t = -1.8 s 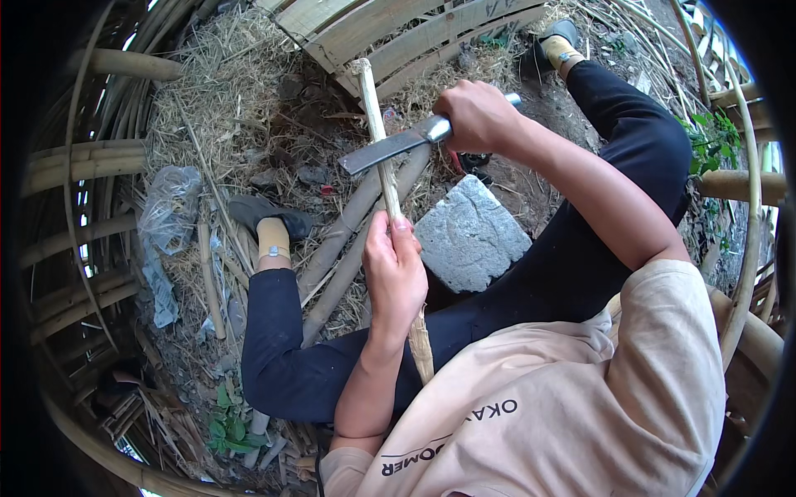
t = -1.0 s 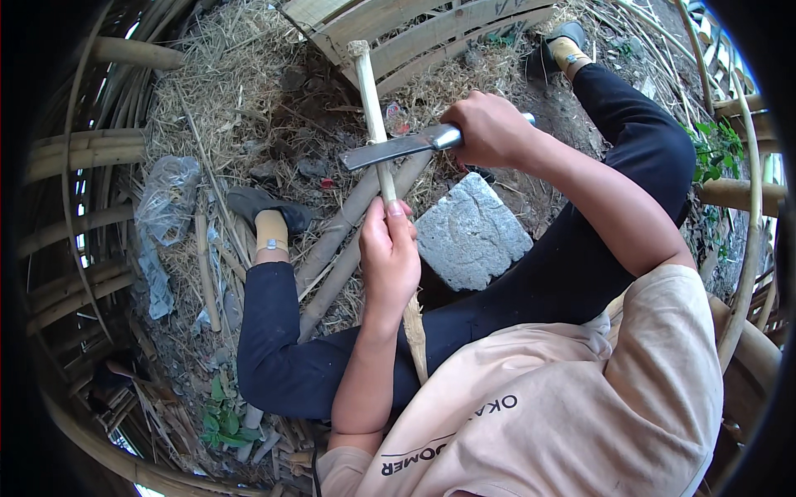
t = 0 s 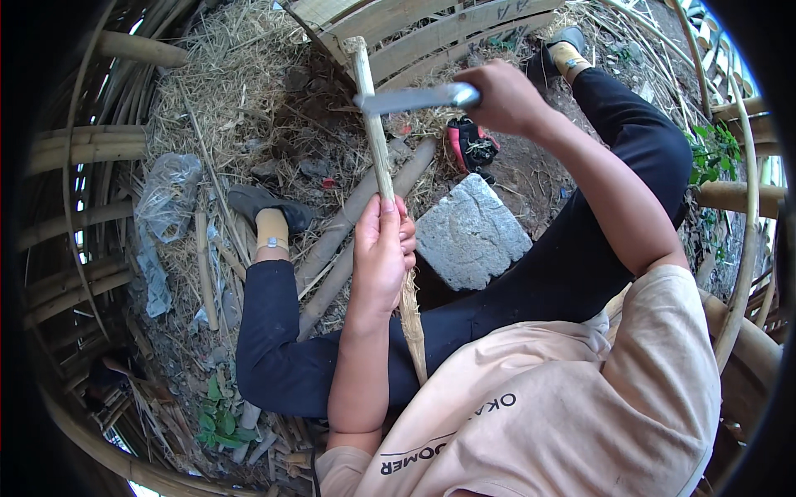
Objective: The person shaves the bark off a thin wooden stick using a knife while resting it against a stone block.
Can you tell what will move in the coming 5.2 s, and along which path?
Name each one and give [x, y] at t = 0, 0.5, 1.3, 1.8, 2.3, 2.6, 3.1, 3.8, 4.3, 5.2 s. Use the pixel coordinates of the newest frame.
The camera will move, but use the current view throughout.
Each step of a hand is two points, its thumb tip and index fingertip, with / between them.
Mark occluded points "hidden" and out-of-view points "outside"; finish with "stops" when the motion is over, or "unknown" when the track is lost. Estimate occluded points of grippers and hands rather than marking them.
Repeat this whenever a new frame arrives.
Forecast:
thin wooden stick: [387, 199] [412, 199] [407, 192] [429, 191] [410, 193] [413, 194] [416, 191] [406, 197] stops
metal knife: [445, 96] [447, 74] [442, 118] [476, 36] [443, 122] [443, 91] [458, 73] [445, 98] [453, 84] [457, 78]
left hand: [390, 197]/[404, 211] [417, 200]/[431, 221] [394, 193]/[415, 213] [417, 199]/[437, 222] [399, 193]/[420, 214] [407, 202]/[426, 223] [407, 195]/[426, 215] [407, 199]/[424, 219] [401, 195]/[417, 210] [406, 198]/[420, 213]
right hand: [467, 101]/[455, 91] [470, 75]/[465, 66] [469, 127]/[463, 117] [495, 47]/[487, 30] [471, 118]/[462, 110] [469, 99]/[462, 89] [471, 84]/[462, 71] [473, 103]/[467, 96] [463, 94]/[458, 83] [470, 83]/[457, 67]

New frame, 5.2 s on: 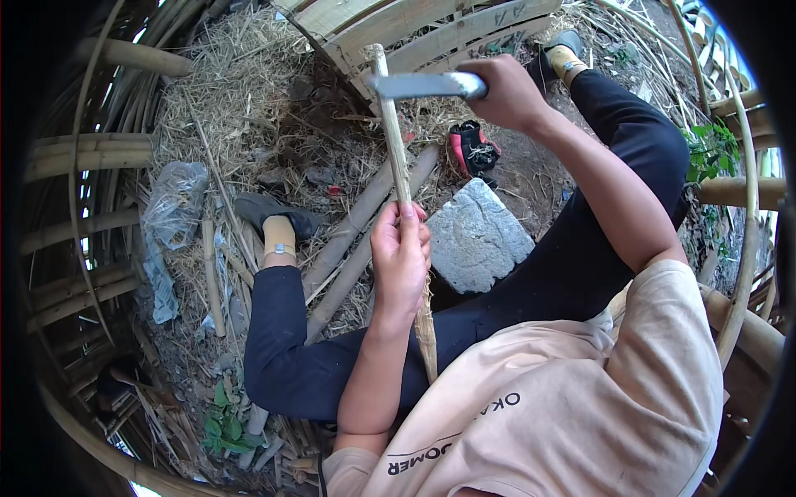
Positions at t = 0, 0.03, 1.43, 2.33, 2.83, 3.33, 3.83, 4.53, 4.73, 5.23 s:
metal knife: [455, 84] [449, 92] [432, 138] [429, 145] [464, 73] [439, 121] [437, 140] [473, 56] [445, 100] [434, 139]
left hand: [409, 203]/[423, 217] [409, 203]/[422, 217] [406, 210]/[417, 217] [402, 205]/[410, 209] [406, 214]/[414, 217] [399, 205]/[402, 203] [402, 192]/[411, 210] [410, 204]/[422, 225] [406, 199]/[418, 222] [410, 208]/[413, 224]
right hand: [468, 90]/[455, 75] [464, 98]/[453, 85] [456, 134]/[451, 129] [457, 148]/[453, 143] [486, 80]/[482, 75] [463, 123]/[458, 118] [462, 144]/[460, 136] [483, 70]/[474, 57] [464, 106]/[456, 97] [462, 137]/[460, 130]

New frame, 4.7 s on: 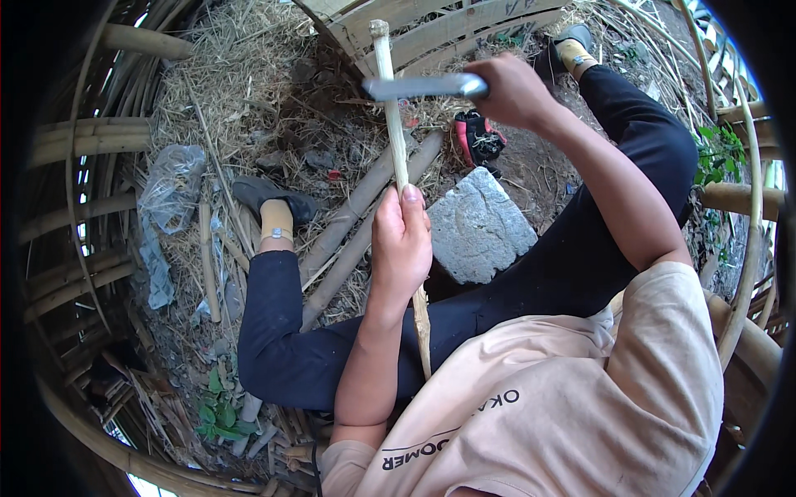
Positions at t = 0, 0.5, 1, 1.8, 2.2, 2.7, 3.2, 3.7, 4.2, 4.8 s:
thin wooden stick: [403, 189] [405, 195] [411, 195] [413, 191] [407, 186] [416, 186] [402, 187] [428, 191] [399, 191] [431, 188]
metal knife: [453, 86] [440, 126] [462, 85] [464, 64] [450, 117] [476, 41] [452, 112] [480, 45] [453, 110] [478, 36]
left hand: [409, 185]/[421, 210] [414, 195]/[416, 211] [418, 193]/[424, 210] [420, 192]/[425, 206] [411, 182]/[422, 189] [422, 190]/[435, 197] [408, 184]/[419, 192] [434, 191]/[442, 202] [388, 182]/[412, 195] [422, 188]/[443, 207]
right hand: [473, 93]/[464, 84] [469, 124]/[467, 117] [487, 91]/[478, 82] [492, 74]/[485, 67] [474, 120]/[474, 111] [497, 54]/[490, 38] [477, 114]/[473, 106] [499, 56]/[495, 46] [476, 112]/[473, 105] [494, 48]/[486, 36]

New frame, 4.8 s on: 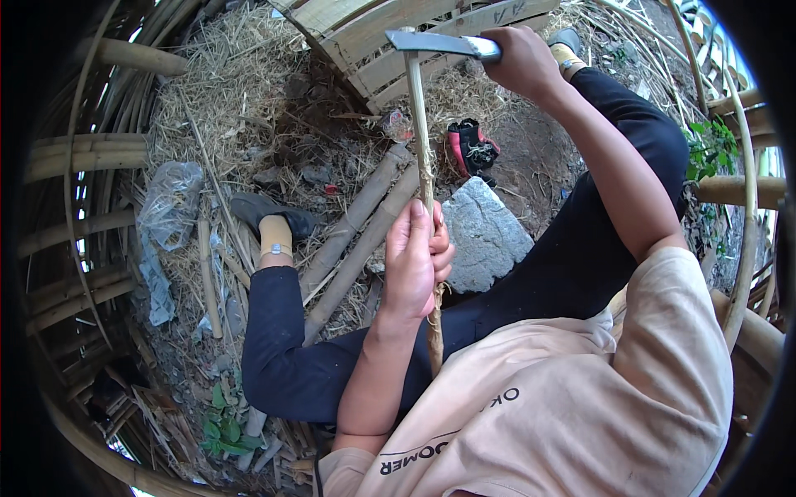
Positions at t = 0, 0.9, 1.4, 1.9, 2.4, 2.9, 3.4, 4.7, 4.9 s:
thin wooden stick: [428, 200] [420, 200] [398, 203] [403, 203] [408, 202] [423, 202] [403, 199] [407, 201] [399, 206]
metal knife: [470, 47] [466, 53] [440, 142] [439, 142] [439, 138] [466, 58] [441, 138] [453, 53] [449, 94]
left hand: [420, 201]/[440, 218] [411, 201]/[429, 220] [394, 204]/[413, 218] [399, 204]/[416, 220] [404, 207]/[423, 227] [421, 212]/[436, 236] [400, 208]/[418, 225] [400, 203]/[417, 223] [392, 199]/[409, 217]
right hand: [486, 58]/[478, 47] [471, 63]/[471, 59] [462, 142]/[464, 135] [457, 147]/[456, 137] [457, 145]/[464, 136] [473, 73]/[469, 64] [463, 144]/[464, 133] [471, 65]/[466, 56] [453, 103]/[462, 98]

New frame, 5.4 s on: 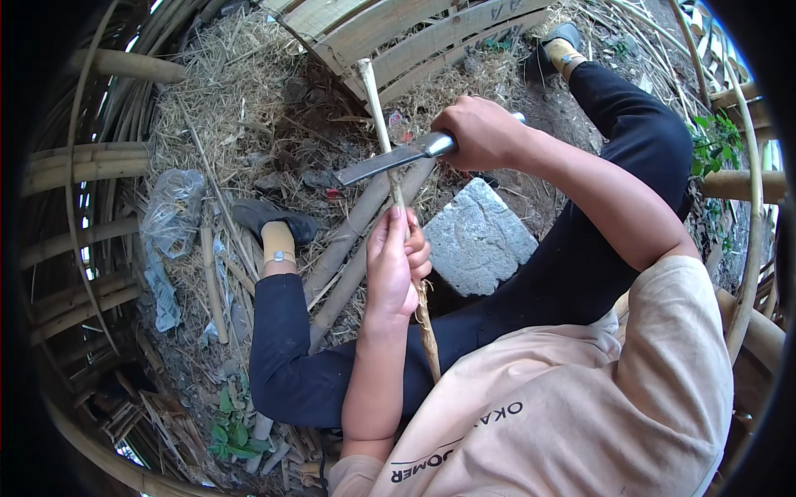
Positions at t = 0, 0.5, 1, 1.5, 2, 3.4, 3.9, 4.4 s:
thin wooden stick: [402, 211] [417, 212] [396, 198] [427, 199] [423, 203] [419, 211] stops
metal knife: [427, 147] [447, 57] [430, 133] [455, 77] [443, 126] [454, 79] [458, 62] [458, 68]
left hand: [392, 207]/[411, 221] [413, 216]/[430, 236] [392, 196]/[410, 210] [422, 201]/[437, 220] [425, 200]/[438, 217] [418, 214]/[434, 230] [423, 219]/[438, 238] [423, 220]/[435, 235]
right hand: [448, 152]/[452, 144] [469, 70]/[460, 64] [456, 136]/[458, 131] [464, 89]/[471, 88] [465, 129]/[466, 123] [472, 87]/[466, 79] [481, 69]/[476, 57] [483, 78]/[481, 72]

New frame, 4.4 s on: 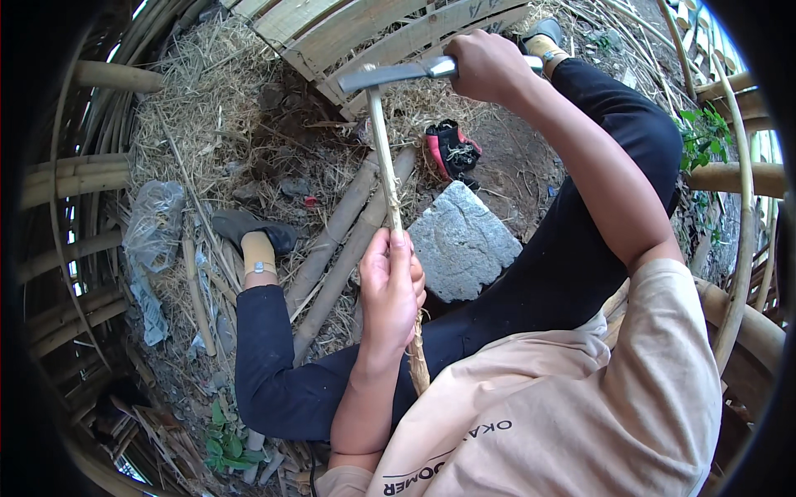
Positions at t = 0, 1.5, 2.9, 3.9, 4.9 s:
thin wooden stick: [396, 226] [392, 225] [394, 221] [375, 226] [383, 229]
metal knife: [433, 68] [423, 66] [424, 89] [406, 138] [408, 143]
left hand: [398, 231]/[412, 246] [389, 232]/[405, 246] [386, 227]/[403, 246] [369, 226]/[388, 244] [386, 229]/[400, 243]
right hand: [459, 78]/[457, 72] [439, 78]/[429, 65] [442, 96]/[445, 85] [431, 136]/[427, 129] [436, 146]/[430, 137]

